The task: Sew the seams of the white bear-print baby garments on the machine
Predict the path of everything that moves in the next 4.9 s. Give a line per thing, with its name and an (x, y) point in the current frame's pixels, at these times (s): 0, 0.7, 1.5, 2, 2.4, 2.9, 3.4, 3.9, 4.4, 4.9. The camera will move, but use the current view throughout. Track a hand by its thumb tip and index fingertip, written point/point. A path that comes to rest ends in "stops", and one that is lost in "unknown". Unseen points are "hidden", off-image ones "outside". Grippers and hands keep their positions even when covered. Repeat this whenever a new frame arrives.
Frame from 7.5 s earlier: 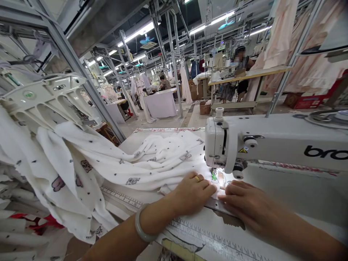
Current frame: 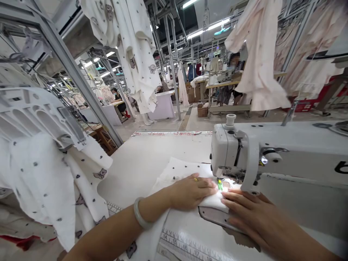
small white bear-print garment piece: (171, 190) (176, 188) (176, 187) (175, 185) (174, 185) (157, 214) (166, 245) (183, 236) (184, 228) (186, 219)
left hand: (206, 197)/(220, 194) (211, 197)/(221, 196) (213, 201)/(222, 201) (207, 191)/(218, 190) (205, 190)/(218, 188) (184, 159)/(190, 156) (202, 239)/(195, 226) (218, 202)/(213, 194) (214, 213)/(223, 204) (211, 200)/(221, 196)
right hand: (228, 217)/(222, 206) (233, 217)/(223, 201) (233, 216)/(219, 199) (233, 214)/(223, 195) (234, 213)/(224, 195) (234, 209)/(224, 194) (229, 222)/(220, 212) (230, 213)/(222, 188) (233, 213)/(224, 208) (230, 201)/(222, 199)

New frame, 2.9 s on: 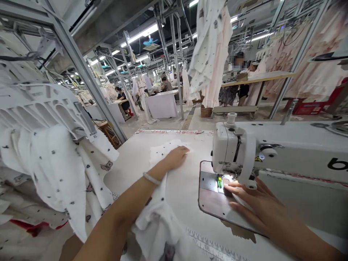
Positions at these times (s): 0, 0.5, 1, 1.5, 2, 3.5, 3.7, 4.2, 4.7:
small white bear-print garment piece: (159, 207) (166, 234) (183, 228) (185, 220) (186, 211) (189, 204) (187, 200) (188, 201) (175, 202)
left hand: (186, 157)/(191, 154) (200, 229)/(194, 218) (217, 197)/(212, 190) (213, 207)/(222, 199) (210, 195)/(220, 192) (210, 190)/(219, 189) (207, 183)/(216, 186) (204, 176)/(207, 169) (151, 223)/(146, 227)
right hand: (232, 205)/(223, 190) (227, 215)/(218, 206) (228, 207)/(221, 185) (230, 207)/(222, 202) (229, 197)/(221, 195) (232, 205)/(223, 196) (232, 203)/(225, 193) (236, 200)/(231, 193) (222, 239)/(205, 210)

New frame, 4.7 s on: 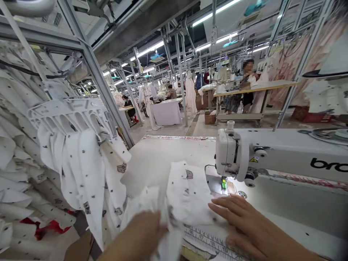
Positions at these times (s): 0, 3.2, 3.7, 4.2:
small white bear-print garment piece: (182, 199) hidden (219, 249) hidden
white bear-print garment: (90, 178) (156, 206) (164, 212) (174, 205)
left hand: (160, 219)/(156, 223) (209, 210)/(221, 191) (186, 149)/(175, 153) (189, 172)/(194, 171)
right hand: (226, 233)/(210, 207) (215, 198)/(194, 193) unknown

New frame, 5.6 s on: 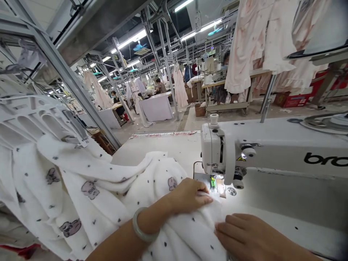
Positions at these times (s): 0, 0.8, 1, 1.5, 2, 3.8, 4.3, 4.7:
left hand: (211, 202)/(209, 200) (213, 198)/(209, 191) (212, 196)/(208, 195) (211, 195)/(207, 194) (208, 184)/(206, 183) (212, 215)/(221, 211) (222, 236)/(219, 199) (195, 185)/(199, 188)
right hand: (231, 238)/(217, 242) (226, 211)/(220, 215) (226, 212)/(214, 209) (226, 212)/(213, 207) (223, 202)/(214, 196) (227, 251)/(219, 254) (229, 247)/(218, 250) outside/(223, 250)

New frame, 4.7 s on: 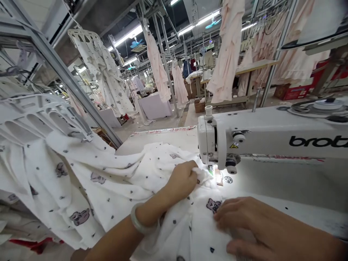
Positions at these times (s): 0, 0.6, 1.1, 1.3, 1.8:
left hand: (194, 175)/(197, 178) (201, 185)/(208, 188) (204, 189)/(202, 197) (206, 200)/(218, 197) (208, 202)/(218, 201)
right hand: (225, 239)/(219, 228) (211, 190)/(213, 202) (225, 212)/(217, 215) (224, 214)/(223, 223) (228, 216)/(227, 224)

